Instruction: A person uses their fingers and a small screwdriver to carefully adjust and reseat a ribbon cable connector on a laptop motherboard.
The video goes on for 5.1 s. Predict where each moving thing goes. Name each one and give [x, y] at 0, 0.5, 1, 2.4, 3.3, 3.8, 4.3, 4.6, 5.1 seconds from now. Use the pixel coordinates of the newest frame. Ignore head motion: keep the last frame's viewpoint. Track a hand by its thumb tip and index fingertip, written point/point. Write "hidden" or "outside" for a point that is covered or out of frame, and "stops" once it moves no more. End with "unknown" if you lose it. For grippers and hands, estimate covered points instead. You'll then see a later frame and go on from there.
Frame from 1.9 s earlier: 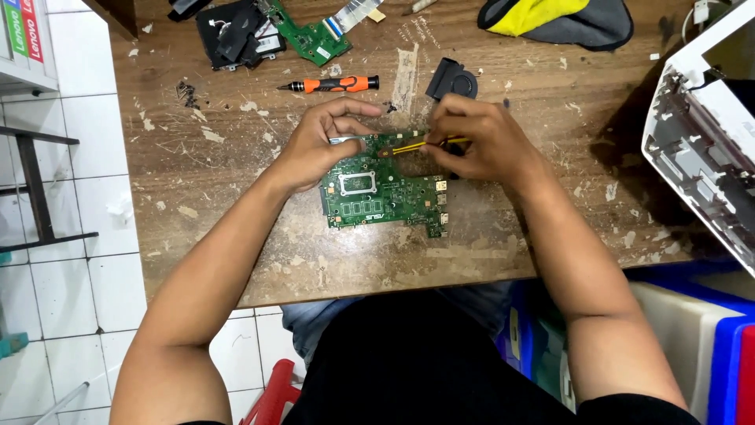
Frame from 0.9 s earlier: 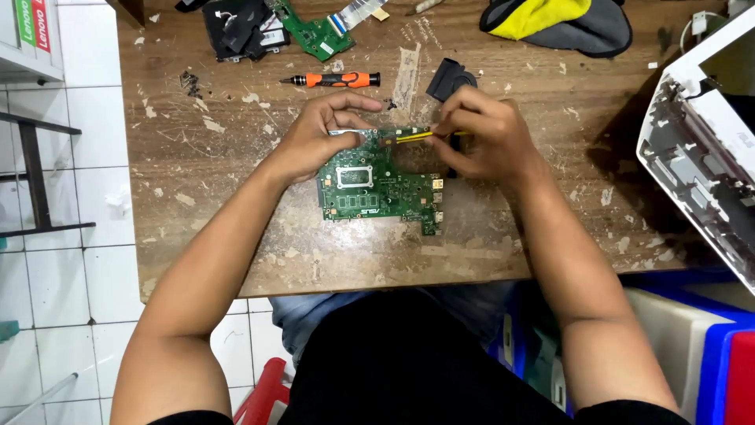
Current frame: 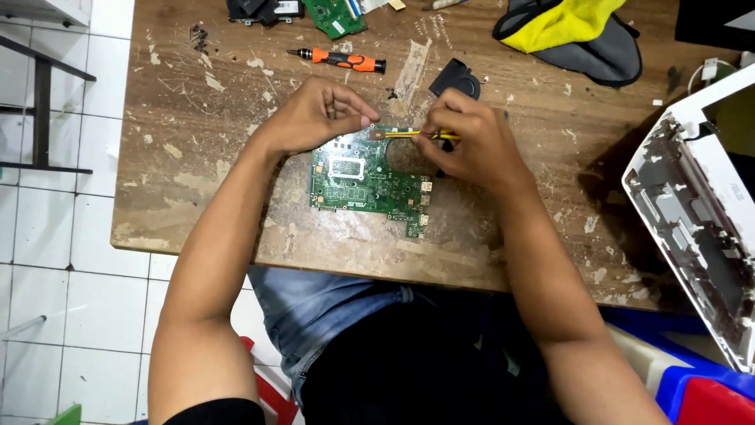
left hand: [367, 126]/[375, 121] [367, 125]/[376, 118] [365, 113]/[373, 110] [371, 121]/[376, 119] [515, 328]/[510, 297] outside/[617, 422] [643, 410]/outside [401, 122]/[403, 105] [332, 155]/[319, 131]
right hand: [418, 138]/[429, 136] [427, 138]/[441, 137] [420, 146]/[432, 146] [419, 154]/[429, 148] [421, 146]/[430, 142] stops

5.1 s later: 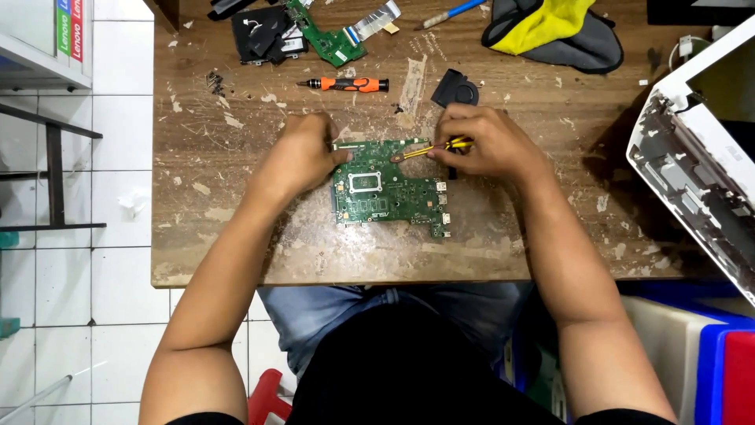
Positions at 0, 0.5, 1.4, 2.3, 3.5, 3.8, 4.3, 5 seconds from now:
green ASUS laptop motherboard: [389, 188] [399, 184] [407, 180] [408, 183] [408, 184] [410, 185] [409, 183] [408, 178]
small yellow-handled tool: [432, 149] [440, 140] [437, 134] [437, 134] [441, 141] [424, 139] [411, 134] [405, 130]
left hand: [350, 172]/[334, 152] [365, 143]/[366, 133] [394, 149]/[391, 126] [391, 147]/[402, 117] [385, 122]/[404, 119] [392, 119]/[409, 124] [390, 107]/[407, 120] [387, 104]/[407, 119]
right hand: [436, 155]/[442, 150] [440, 145]/[448, 137] [435, 131]/[450, 132] [433, 133]/[452, 133] [439, 140]/[457, 138] [418, 136]/[438, 140] [410, 129]/[432, 134] [407, 126]/[428, 136]

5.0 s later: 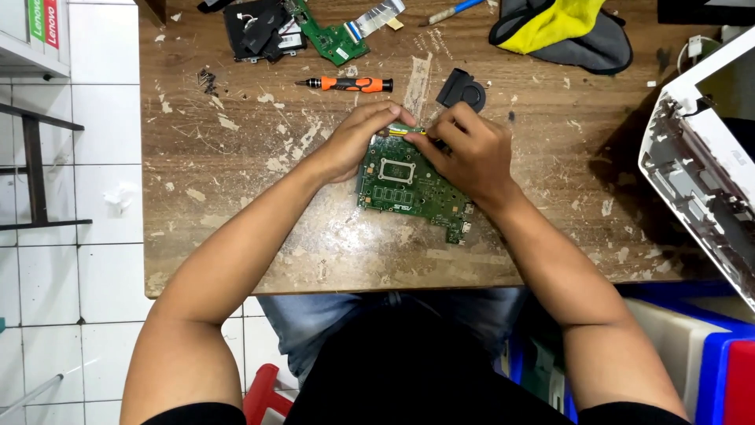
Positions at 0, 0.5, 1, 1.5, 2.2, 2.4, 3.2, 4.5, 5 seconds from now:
small yellow-handled tool: [413, 133] [430, 139] [423, 139] [418, 142] [413, 151] [429, 140] [438, 134] [461, 140] [456, 140]
right hand: [415, 129]/[436, 140] [426, 133]/[450, 137] [421, 133]/[441, 140] [418, 136]/[439, 142] [412, 146]/[434, 149] [424, 135]/[451, 141] [437, 130]/[462, 135] [455, 144]/[481, 140] [451, 144]/[475, 143]

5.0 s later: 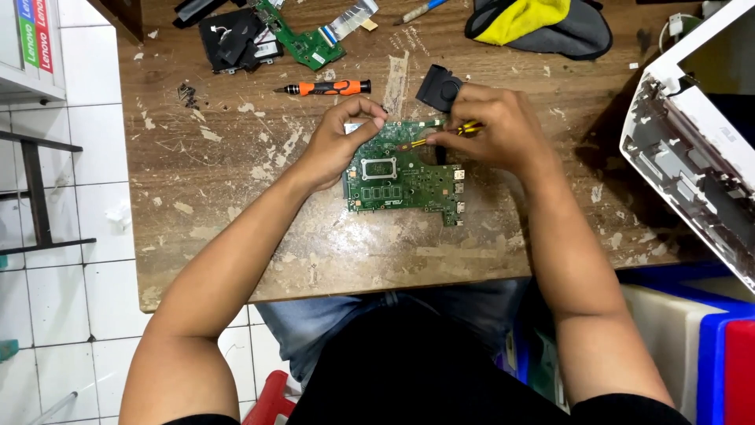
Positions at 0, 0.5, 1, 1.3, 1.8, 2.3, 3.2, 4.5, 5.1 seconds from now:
green ASUS laptop motherboard: [402, 175] [402, 174] [402, 175] [402, 178] [400, 184] [397, 191] [396, 192] [403, 187] [405, 186]
small yellow-handled tool: [438, 137] [416, 143] [410, 139] [427, 134] [439, 131] [429, 134] [419, 140] [409, 137] [400, 137]
left hand: [381, 119]/[387, 112] [382, 120]/[386, 113] [385, 121]/[389, 117] [390, 128]/[397, 117] [393, 138]/[400, 126] [396, 135]/[405, 132] [380, 115]/[404, 125] [376, 114]/[406, 123] [376, 109]/[407, 124]
right hand: [433, 141]/[456, 139] [411, 145]/[434, 142] [406, 136]/[431, 138] [420, 136]/[446, 133] [431, 136]/[457, 126] [421, 140]/[446, 131] [414, 141]/[436, 138] [404, 134]/[433, 136] [393, 133]/[421, 139]

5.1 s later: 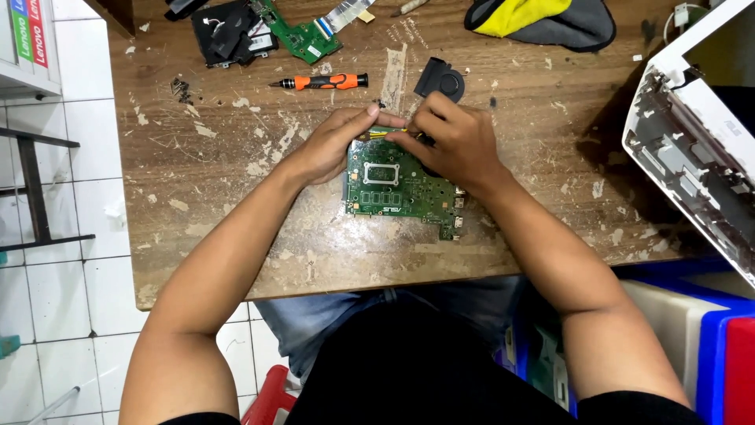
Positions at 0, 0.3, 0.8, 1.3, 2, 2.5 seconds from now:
small yellow-handled tool: [398, 132] [398, 128] [400, 129] [404, 137] [412, 135] [441, 101]
right hand: [390, 129]/[419, 134] [394, 121]/[422, 131] [398, 124]/[425, 133] [399, 133]/[427, 136] [408, 128]/[434, 132] [432, 99]/[458, 101]

